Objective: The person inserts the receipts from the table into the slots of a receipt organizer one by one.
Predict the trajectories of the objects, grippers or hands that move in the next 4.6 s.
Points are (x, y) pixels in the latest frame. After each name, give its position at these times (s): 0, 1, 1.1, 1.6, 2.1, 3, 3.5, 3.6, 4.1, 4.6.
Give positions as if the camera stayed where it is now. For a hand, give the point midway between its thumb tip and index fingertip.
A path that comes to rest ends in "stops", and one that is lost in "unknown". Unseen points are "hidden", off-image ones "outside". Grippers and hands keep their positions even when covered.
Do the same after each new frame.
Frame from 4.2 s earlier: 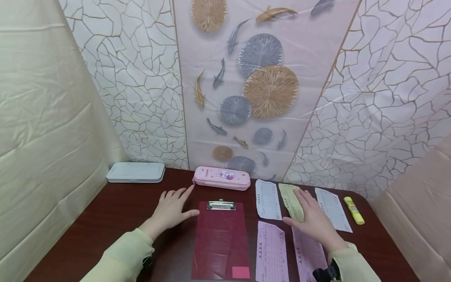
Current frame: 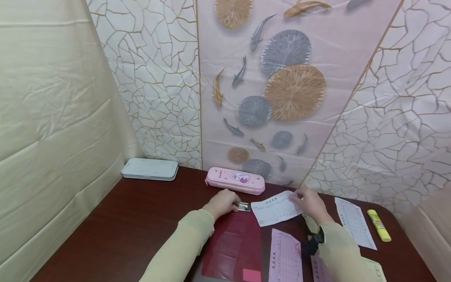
white receipt: (276, 209) (261, 223) (258, 224) (246, 223) (239, 222) (238, 221) stops
right hand: (295, 198) (283, 218) (279, 220) (268, 221) (259, 218) (253, 216) (253, 214) (253, 214) (253, 214) (261, 213)

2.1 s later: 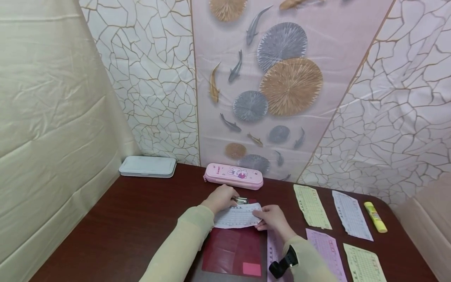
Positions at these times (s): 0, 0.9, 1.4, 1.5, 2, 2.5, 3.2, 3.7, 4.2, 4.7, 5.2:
right hand: (258, 213) (251, 211) (251, 210) (252, 209) (252, 209) (259, 208) (284, 199) (309, 194) (313, 191) (311, 194) (311, 195)

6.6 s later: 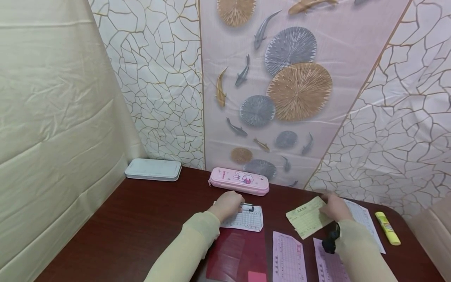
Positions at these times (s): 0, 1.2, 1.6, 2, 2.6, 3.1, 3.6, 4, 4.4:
yellow receipt: (310, 217) (301, 208) (296, 209) (290, 214) (289, 213) (275, 222) (258, 230) (250, 228) (244, 226)
right hand: (326, 203) (324, 204) (319, 205) (312, 209) (313, 208) (298, 218) (280, 224) (273, 224) (268, 222)

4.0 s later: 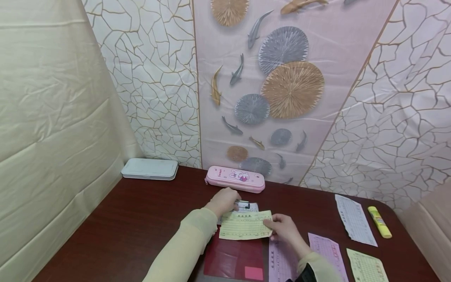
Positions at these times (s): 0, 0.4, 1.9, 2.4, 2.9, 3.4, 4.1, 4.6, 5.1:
yellow receipt: (246, 225) (240, 223) (237, 221) (237, 219) (238, 217) stops
right hand: (269, 221) (264, 219) (251, 215) (252, 217) (251, 216) (251, 215) (251, 215) (255, 217) (271, 211)

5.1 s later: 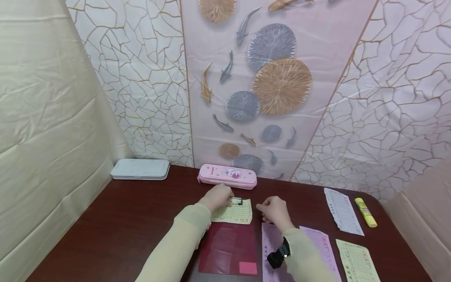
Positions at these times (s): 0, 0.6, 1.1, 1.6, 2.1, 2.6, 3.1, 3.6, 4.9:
white receipt: (343, 211) (343, 211) (335, 197) (334, 206) (324, 212) (324, 214) (312, 207) (313, 208) (310, 196)
right hand: (263, 207) (302, 203) (330, 200) (337, 197) (333, 197) (339, 202) (332, 203) (339, 206) (334, 200)

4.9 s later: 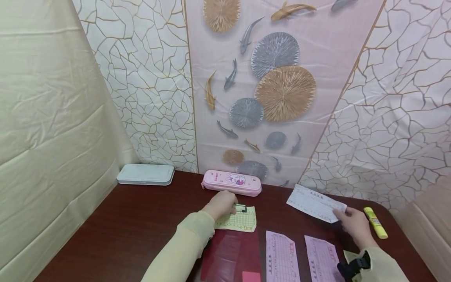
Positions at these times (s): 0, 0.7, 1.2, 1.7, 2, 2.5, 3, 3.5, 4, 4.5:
white receipt: (316, 204) (299, 208) (286, 213) (266, 221) (259, 226) (251, 231) (245, 228) (237, 227) (234, 227) (233, 228)
right hand: (341, 208) (322, 213) (310, 217) (289, 221) (282, 224) (274, 229) (268, 225) (259, 224) (255, 224) (251, 224)

